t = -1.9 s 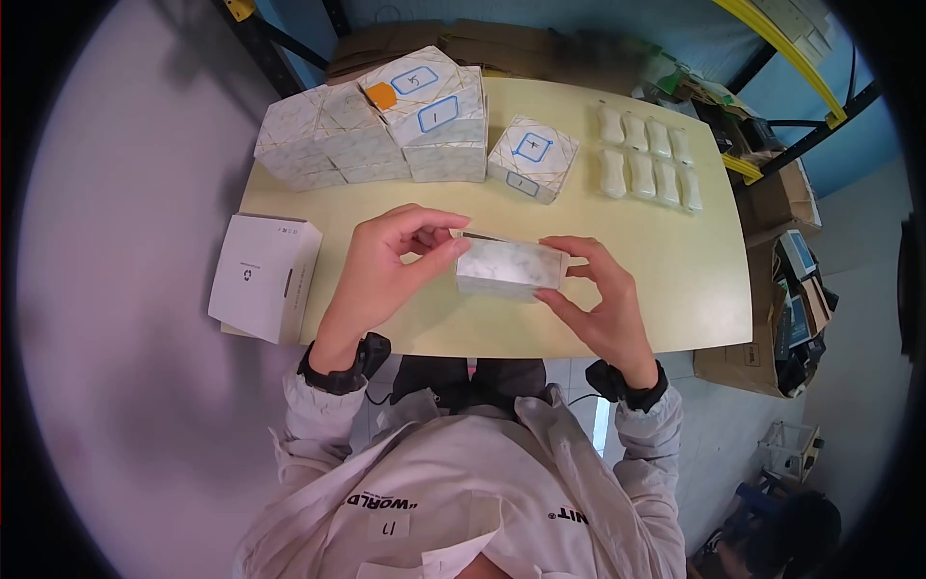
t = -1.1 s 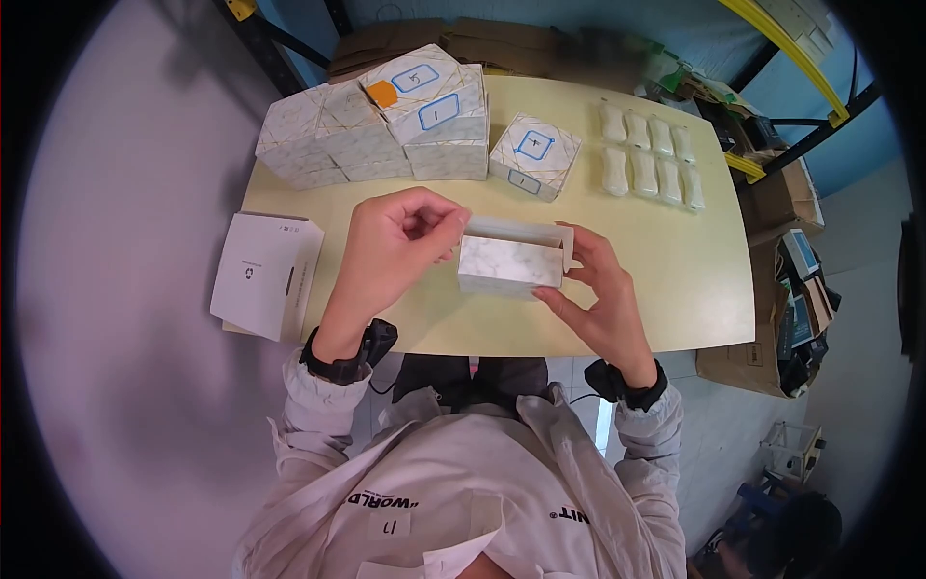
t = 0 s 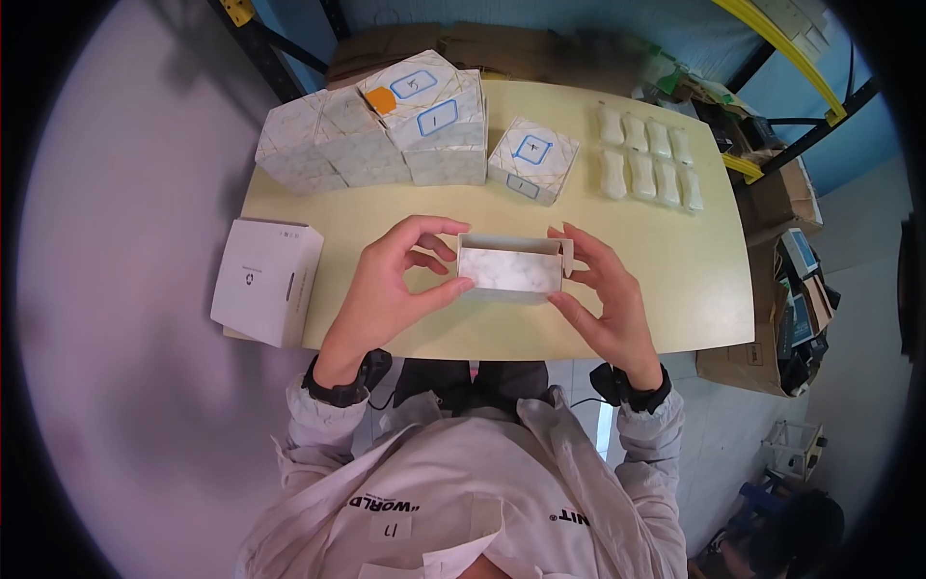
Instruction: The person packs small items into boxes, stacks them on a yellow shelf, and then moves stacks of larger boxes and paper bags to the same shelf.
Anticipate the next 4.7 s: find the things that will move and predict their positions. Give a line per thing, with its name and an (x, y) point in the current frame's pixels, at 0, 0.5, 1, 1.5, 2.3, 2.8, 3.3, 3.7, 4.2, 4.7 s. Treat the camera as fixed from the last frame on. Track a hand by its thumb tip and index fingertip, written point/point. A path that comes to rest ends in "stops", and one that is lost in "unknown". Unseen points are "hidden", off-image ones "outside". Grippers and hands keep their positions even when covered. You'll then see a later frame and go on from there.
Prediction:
marble-pattern box marked 5 with orange sticker: (412, 98) (412, 98) (412, 98) (412, 98) (412, 98) (411, 98) (280, 196) (259, 266) stops
left hand: (464, 286)/(464, 232) (468, 287)/(466, 236) (467, 287)/(466, 241) (464, 296)/(465, 270) (473, 275)/(475, 242) (378, 120)/(414, 149) (280, 240)/(301, 244) (258, 293)/(293, 275) (465, 314)/(458, 257) (492, 305)/(494, 244)
right hand: (553, 293)/(566, 226) (571, 267)/(560, 239) (564, 275)/(558, 245) (558, 296)/(551, 269) (566, 313)/(557, 280) (558, 320)/(543, 294) (560, 318)/(543, 287) (555, 315)/(542, 287) (569, 233)/(573, 209) (554, 205)/(554, 174)

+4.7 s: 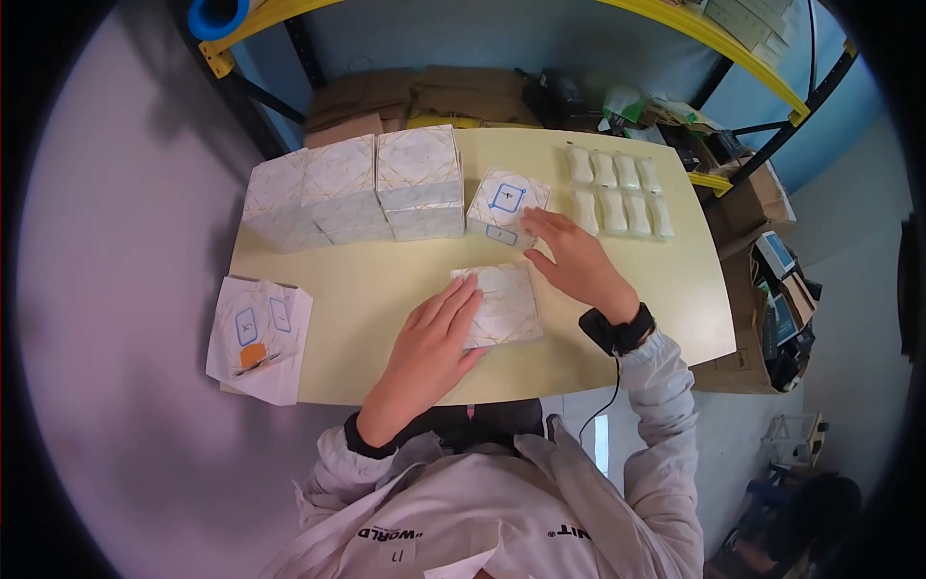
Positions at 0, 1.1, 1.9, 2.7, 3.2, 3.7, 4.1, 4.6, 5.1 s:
plain white marble-pattern box: (499, 304) (402, 268) stops
marble-pattern box marked 4: (506, 207) (513, 266) (519, 291) (528, 283) (527, 273) (522, 278) (528, 280) (522, 286) (533, 298)
left hand: (479, 351)/(477, 296) (479, 335)/(483, 272) (488, 337)/(493, 292) (496, 277)/(485, 253) (498, 294)/(499, 253) (499, 304)/(497, 260) (514, 305)/(505, 262) (506, 327)/(488, 239) (501, 320)/(475, 267)
right hand: (530, 251)/(528, 222) (546, 310)/(532, 284) (552, 331)/(543, 306) (548, 309)/(553, 262) (549, 294)/(548, 251) (556, 278)/(547, 258) (566, 275)/(552, 254) (571, 255)/(566, 249) (567, 222)/(562, 217)

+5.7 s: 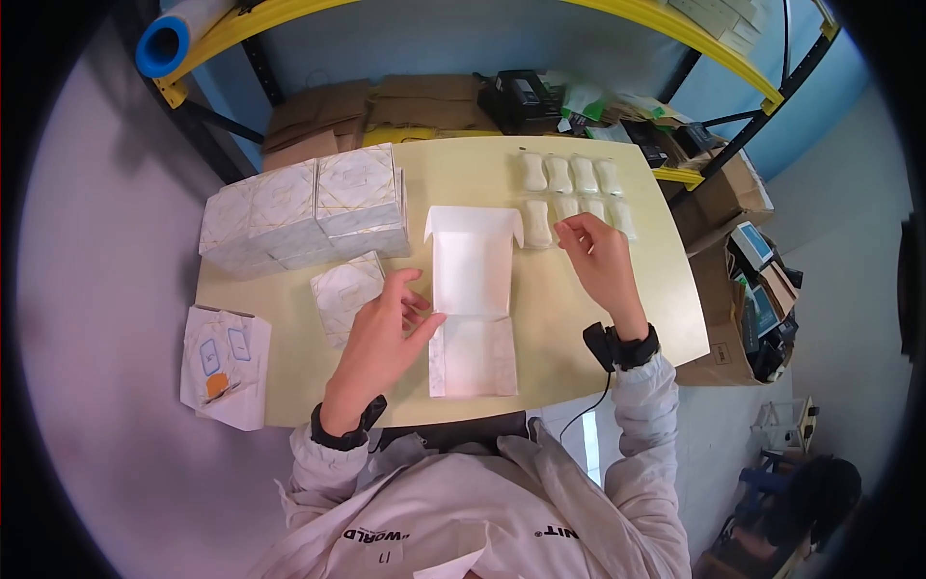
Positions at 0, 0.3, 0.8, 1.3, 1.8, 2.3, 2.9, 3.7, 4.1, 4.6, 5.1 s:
marble-pattern box marked 4: (473, 311) (473, 311) (473, 311) (473, 311) (473, 311) (473, 311) (473, 311) (474, 313) (474, 314) (475, 334) (478, 361)
wrapped white soap bar: (537, 223) (537, 223) (541, 213) (552, 254) (582, 309) (482, 363) (466, 355) (464, 351) (464, 362) (467, 360) hidden
left hand: (439, 320)/(417, 277) (434, 326)/(415, 283) (442, 357)/(432, 320) (439, 346)/(426, 318) (434, 330)/(418, 311) (437, 307)/(413, 276) (447, 301)/(435, 277) (448, 319)/(433, 282) (449, 320)/(433, 284) (440, 339)/(430, 300) (431, 381)/(444, 335)
right hand: (556, 230)/(561, 230) (532, 233)/(551, 220) (516, 241)/(544, 220) (544, 266)/(570, 225) (576, 330)/(599, 285) (484, 378)/(493, 342) (476, 372)/(487, 346) (463, 367)/(480, 347) (468, 367)/(471, 343) (541, 352)/(541, 338) (537, 378)/(521, 339)

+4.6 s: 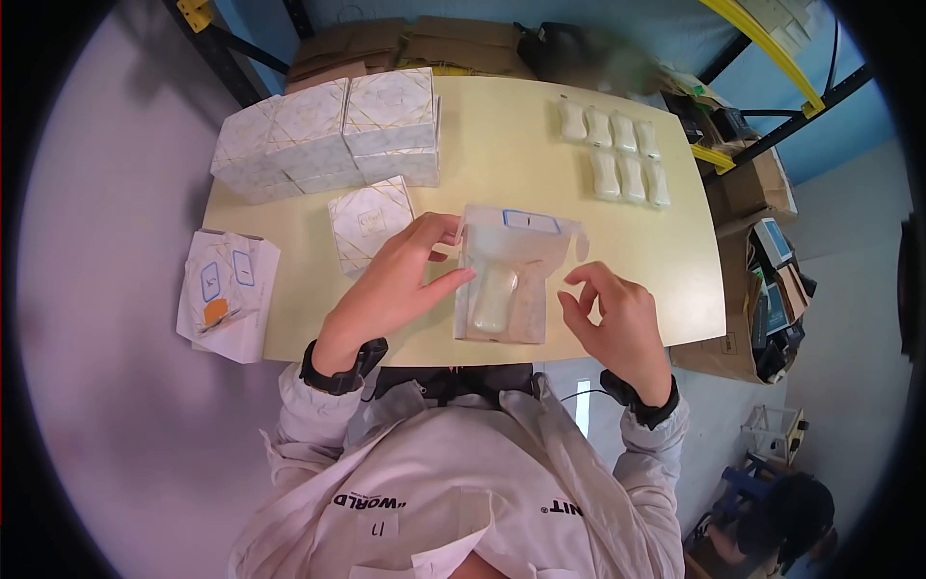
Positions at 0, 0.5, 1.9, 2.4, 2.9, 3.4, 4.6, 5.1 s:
marble-pattern box marked 4: (506, 271) (506, 301) (494, 283) (509, 262) (508, 240) stops
left hand: (468, 273)/(461, 229) (452, 318)/(473, 267) (450, 302)/(456, 248) (473, 275)/(462, 228) (478, 245)/(459, 199) (479, 239)/(467, 183) (463, 232)/(472, 194) (458, 232)/(470, 201)
right hand: (572, 299)/(575, 284) (565, 328)/(554, 283) (535, 329)/(529, 270) (530, 296)/(538, 249) (563, 253)/(559, 215) (561, 239)/(549, 215) (557, 246)/(549, 217) (554, 249)/(547, 215)

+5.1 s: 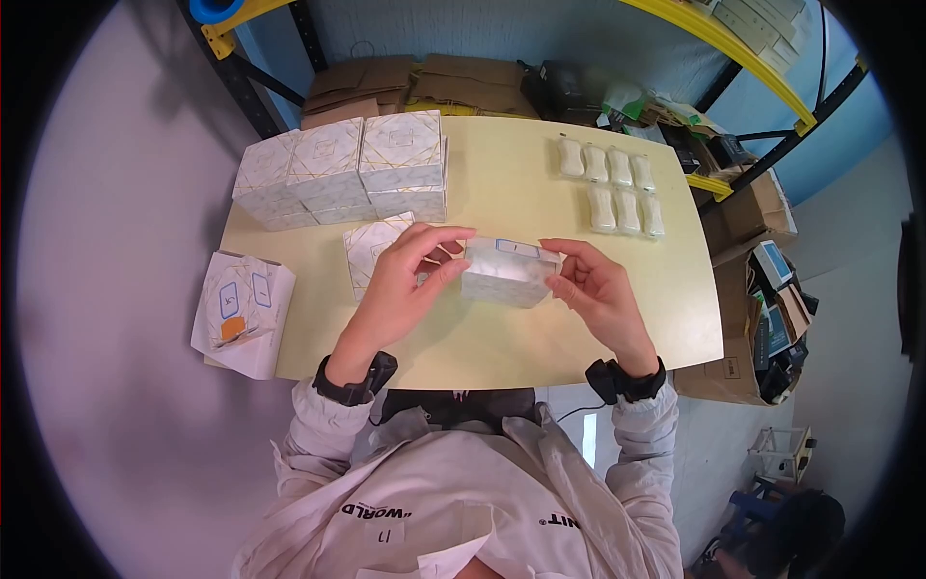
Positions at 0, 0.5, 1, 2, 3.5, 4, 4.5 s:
marble-pattern box marked 4: (509, 271) (509, 274) (482, 280) (379, 253) (350, 249) stops
plain white marble-pattern box: (402, 149) (402, 149) (402, 149) (402, 149) (405, 154) (442, 168) (501, 246)
left hand: (462, 263)/(473, 236) (462, 271)/(465, 238) (447, 315)/(444, 266) (365, 305)/(353, 277) (402, 282)/(388, 246) (403, 268)/(384, 217) (473, 298)/(483, 244)
right hand: (549, 279)/(543, 248) (545, 285)/(544, 257) (525, 315)/(519, 277) (430, 296)/(416, 248) (450, 200)/(435, 163) (489, 216)/(481, 169) (539, 293)/(537, 250)

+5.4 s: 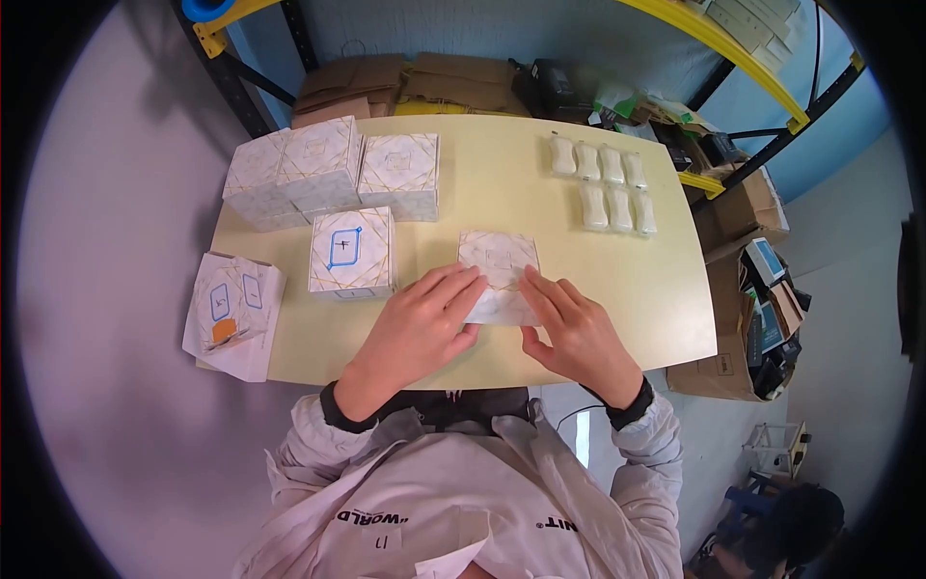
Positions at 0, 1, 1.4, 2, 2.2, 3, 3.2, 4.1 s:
plain white marble-pattern box: (498, 275) (492, 252) (496, 249) (496, 247) (493, 248) (492, 240) (492, 240) (495, 249)
wrapped white soap bar: (593, 206) (593, 206) (593, 206) (582, 204) (588, 213) (492, 277) (484, 265) (486, 272)
left hand: (468, 323)/(480, 283) (459, 206)/(455, 190) (458, 196)/(457, 181) (464, 190)/(458, 192) (465, 192)/(459, 192) (459, 190)/(454, 191) (461, 189)/(454, 197) (462, 207)/(454, 209)
right hand: (536, 323)/(530, 283) (523, 332)/(523, 316) (587, 231)/(597, 231) (576, 219)/(597, 213) (581, 230)/(603, 225) (497, 296)/(519, 283) (484, 285)/(508, 273) (521, 274)/(553, 293)

